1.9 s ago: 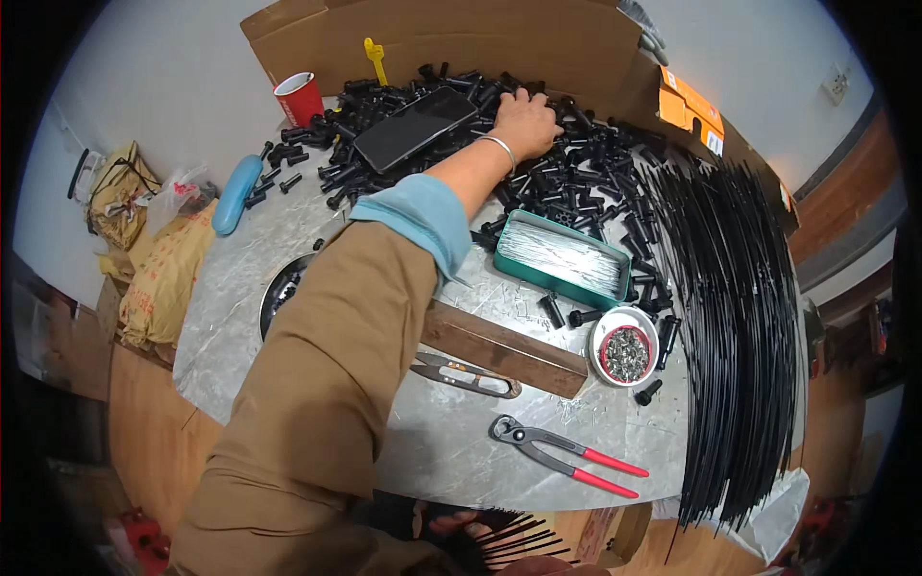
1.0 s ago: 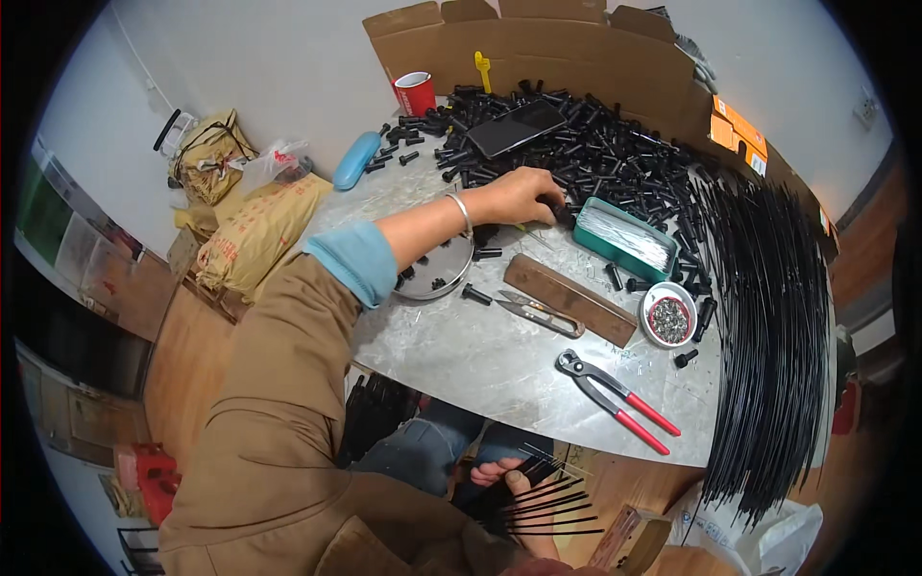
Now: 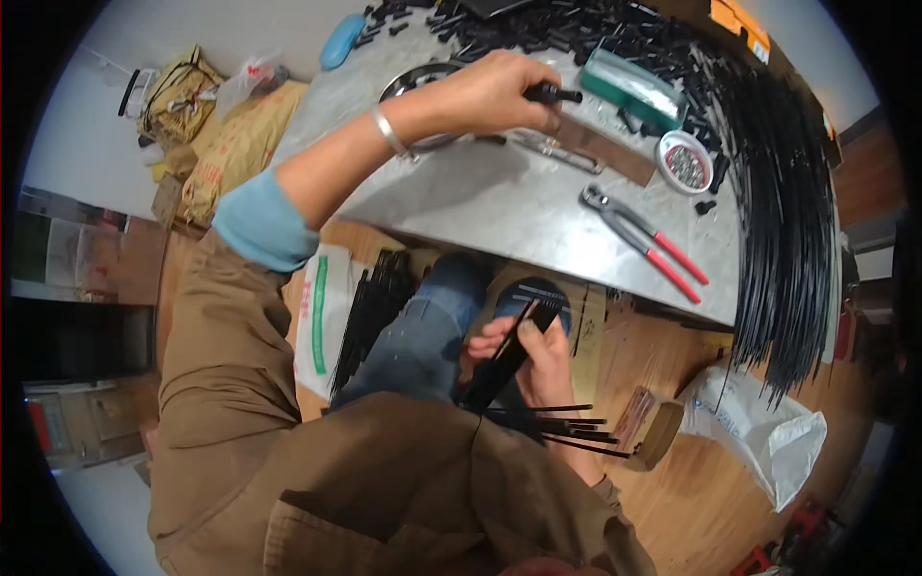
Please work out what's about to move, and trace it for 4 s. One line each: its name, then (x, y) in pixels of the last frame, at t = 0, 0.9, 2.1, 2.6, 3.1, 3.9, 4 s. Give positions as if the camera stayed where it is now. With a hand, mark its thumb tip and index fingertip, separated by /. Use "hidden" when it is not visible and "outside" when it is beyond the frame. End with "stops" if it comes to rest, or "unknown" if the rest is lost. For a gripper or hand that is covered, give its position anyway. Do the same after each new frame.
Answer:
bundle of black umbrella ribs: (494, 377) (443, 404) (455, 399) stops
black plastic umbrella tip: (549, 94) (442, 260) (459, 254) stops
left hand: (550, 122)/(547, 106) (472, 274)/(486, 269) (492, 272)/(498, 260) (489, 272)/(498, 260) (492, 278)/(498, 265) stops
right hand: (524, 320)/(516, 316) (476, 337)/(467, 335) (488, 333)/(477, 331) stops

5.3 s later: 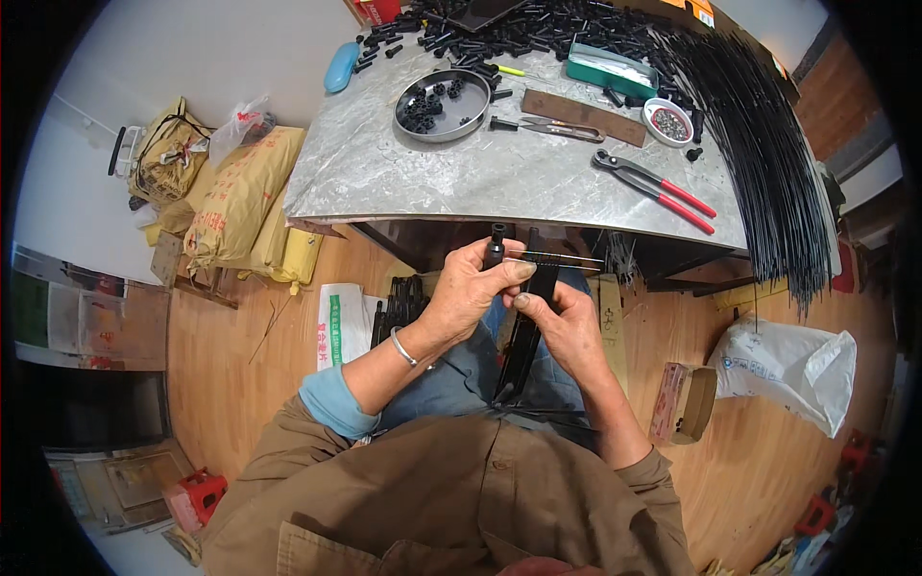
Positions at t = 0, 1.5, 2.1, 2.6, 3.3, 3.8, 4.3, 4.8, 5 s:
black plastic umbrella tip: (494, 249) (494, 266) (462, 226) (538, 222) stops
left hand: (526, 267)/(524, 253) (523, 279)/(527, 264) (477, 210)/(511, 230) (549, 215)/(553, 223) (545, 219)/(557, 214) (549, 227)/(562, 213) (542, 215)/(561, 209) (544, 220)/(557, 216) (538, 217)/(554, 221)
right hand: (520, 294)/(515, 294) (521, 311)/(510, 317) (518, 288)/(521, 269) (525, 287)/(524, 282) (524, 281)/(524, 279) stops

